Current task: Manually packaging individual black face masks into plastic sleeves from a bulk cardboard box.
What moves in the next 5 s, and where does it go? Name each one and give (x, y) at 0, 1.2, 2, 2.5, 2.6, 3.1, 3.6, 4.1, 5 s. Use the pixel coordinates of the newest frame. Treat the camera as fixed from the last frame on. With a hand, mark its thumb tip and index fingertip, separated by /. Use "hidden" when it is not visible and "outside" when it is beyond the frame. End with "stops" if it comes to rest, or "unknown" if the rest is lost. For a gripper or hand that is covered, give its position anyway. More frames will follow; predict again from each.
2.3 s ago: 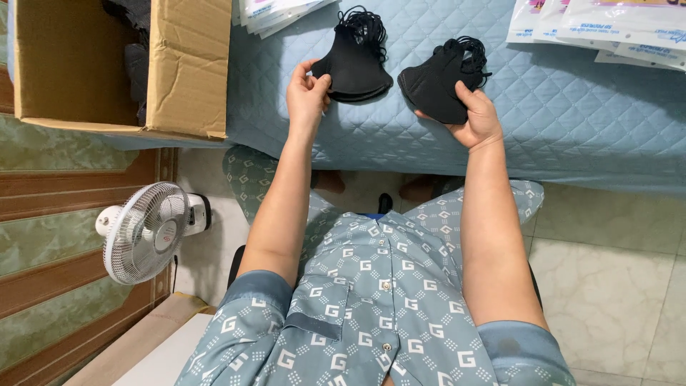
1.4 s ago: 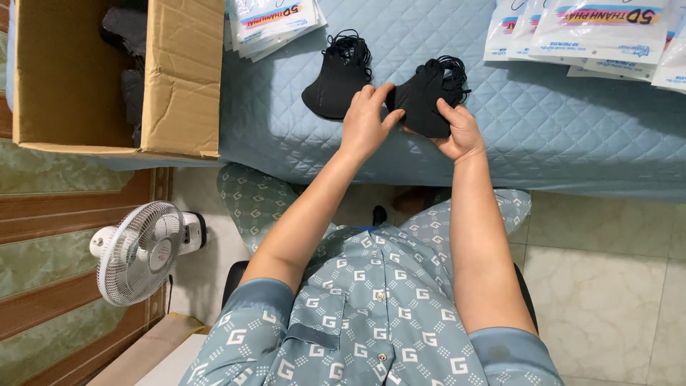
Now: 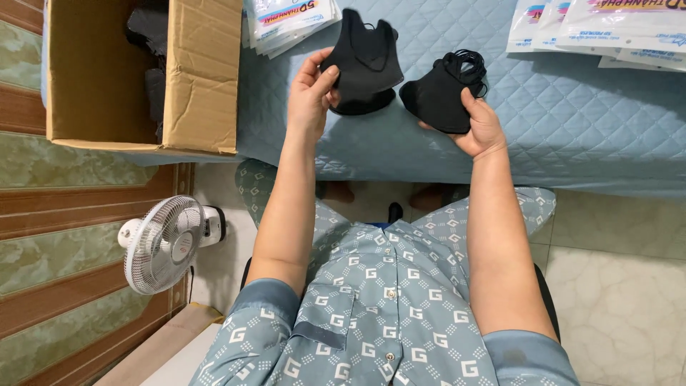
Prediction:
stack of black face masks: (442, 96) (444, 95) (455, 102) (443, 100) (443, 101) (439, 100) (441, 99) (444, 105) (439, 98)
black face mask: (362, 60) (348, 82) (348, 82) hidden hidden hidden hidden hidden hidden
black face mask: hidden (442, 98) (433, 88) (357, 81) (355, 82) (349, 88) (349, 88) (349, 88) hidden
black face mask: hidden hidden hidden hidden hidden hidden (438, 100) (432, 88) (354, 84)
left hand: (334, 70)/(333, 52) (414, 105)/(400, 72) (399, 97)/(402, 81) (331, 94)/(328, 77) (331, 97)/(330, 80) (345, 91)/(337, 72) (414, 106)/(400, 84) (410, 107)/(411, 98) (328, 94)/(327, 78)
right hand: (466, 89)/(440, 85) (460, 97)/(443, 83) (465, 92)/(440, 86) (476, 83)/(444, 82) (480, 82)/(444, 81) (464, 89)/(444, 81) (448, 106)/(443, 83) (452, 103)/(451, 86) (460, 96)/(446, 82)

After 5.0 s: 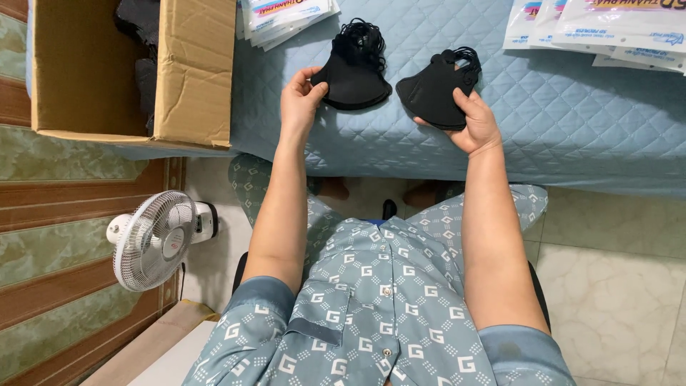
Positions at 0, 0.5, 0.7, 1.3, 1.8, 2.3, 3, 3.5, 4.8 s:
black face mask: hidden hidden hidden (436, 93) (432, 92) (433, 95) (436, 95) (432, 96) (349, 76)
left hand: (324, 88)/(323, 71) (324, 89)/(316, 71) (335, 83)/(331, 66) (416, 105)/(403, 73) (403, 99)/(404, 91) (411, 85)/(409, 78) (413, 91)/(413, 91) (400, 102)/(394, 82) (321, 89)/(323, 73)
right hand: (457, 91)/(443, 77) (457, 91)/(444, 73) (457, 91)/(444, 75) (454, 94)/(441, 77) (455, 89)/(450, 70) (453, 93)/(449, 73) (454, 92)/(447, 68) (456, 89)/(452, 70) (450, 104)/(451, 65)

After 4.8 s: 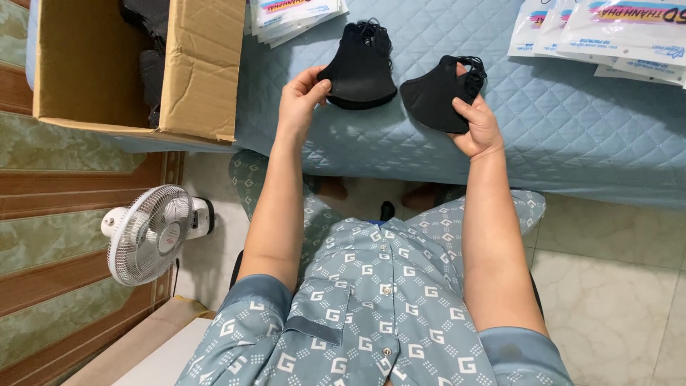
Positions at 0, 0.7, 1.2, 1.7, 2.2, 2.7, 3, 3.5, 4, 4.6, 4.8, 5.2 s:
black face mask: hidden hidden hidden (438, 95) (439, 96) (396, 59) (356, 72) (349, 77) (349, 77) (349, 77) hidden hidden
black face mask: hidden hidden hidden hidden hidden hidden hidden hidden (438, 99) (430, 95) (394, 82) (359, 78)
left hand: (327, 84)/(329, 69) (327, 79)/(323, 60) (383, 85)/(368, 48) (407, 89)/(400, 61) (409, 100)/(412, 79) (357, 69)/(359, 56) (327, 82)/(332, 69) (326, 77)/(321, 61) (411, 100)/(404, 74) (399, 94)/(403, 84) (362, 82)/(365, 69) (332, 87)/(333, 79)
right hand: (453, 104)/(455, 67) (454, 103)/(456, 66) (454, 102)/(454, 66) (454, 102)/(454, 68) (451, 98)/(453, 73) (453, 96)/(451, 71) (459, 95)/(456, 64) (461, 92)/(454, 66) (457, 93)/(452, 68) (460, 89)/(455, 67) (460, 91)/(453, 72) (480, 84)/(457, 67)

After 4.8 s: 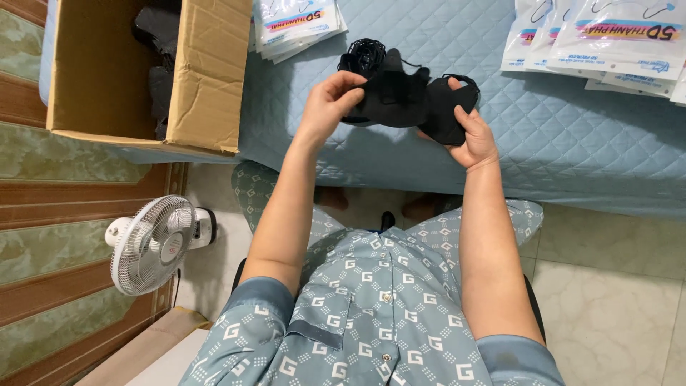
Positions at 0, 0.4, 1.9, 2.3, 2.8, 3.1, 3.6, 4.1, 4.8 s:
stack of black face masks: (446, 113) (441, 112) (424, 122) (420, 122) (437, 119) (430, 112) stops
black face mask: (392, 94) (358, 90) (363, 83) (363, 83) hidden hidden hidden hidden hidden
black face mask: hidden (439, 112) (418, 119) (410, 116) (389, 91) (366, 88) (366, 84) (366, 84) hidden
black face mask: hidden hidden hidden hidden hidden (429, 112) (430, 114) (430, 113) (368, 78)
left hand: (361, 94)/(364, 82) (333, 99)/(334, 91) (395, 114)/(395, 101) (385, 111)/(389, 101) (361, 91)/(364, 81) (339, 94)/(340, 86) (343, 87)/(333, 70) (405, 106)/(403, 93) (338, 88)/(340, 78)
right hand: (456, 103)/(448, 85) (475, 96)/(453, 80) (443, 105)/(430, 95) (438, 105)/(424, 97) (454, 103)/(444, 88) (454, 101)/(447, 92) (453, 103)/(446, 99) (453, 100)/(448, 107) (456, 100)/(450, 102)

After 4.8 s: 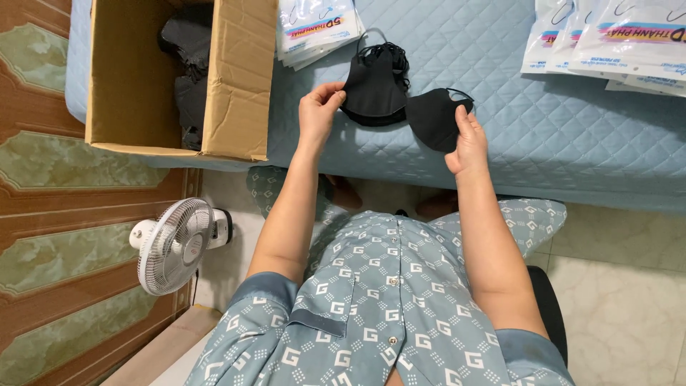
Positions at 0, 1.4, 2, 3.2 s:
pile of black face masks: (377, 95) (390, 104) (404, 92) (420, 101)
left hand: (343, 96)/(345, 87) (384, 106)/(369, 98) (397, 96)/(381, 74) (401, 115)/(408, 76)
right hand: (460, 107)/(454, 109) (384, 114)/(413, 96) (407, 116)/(425, 96) (454, 146)/(470, 77)

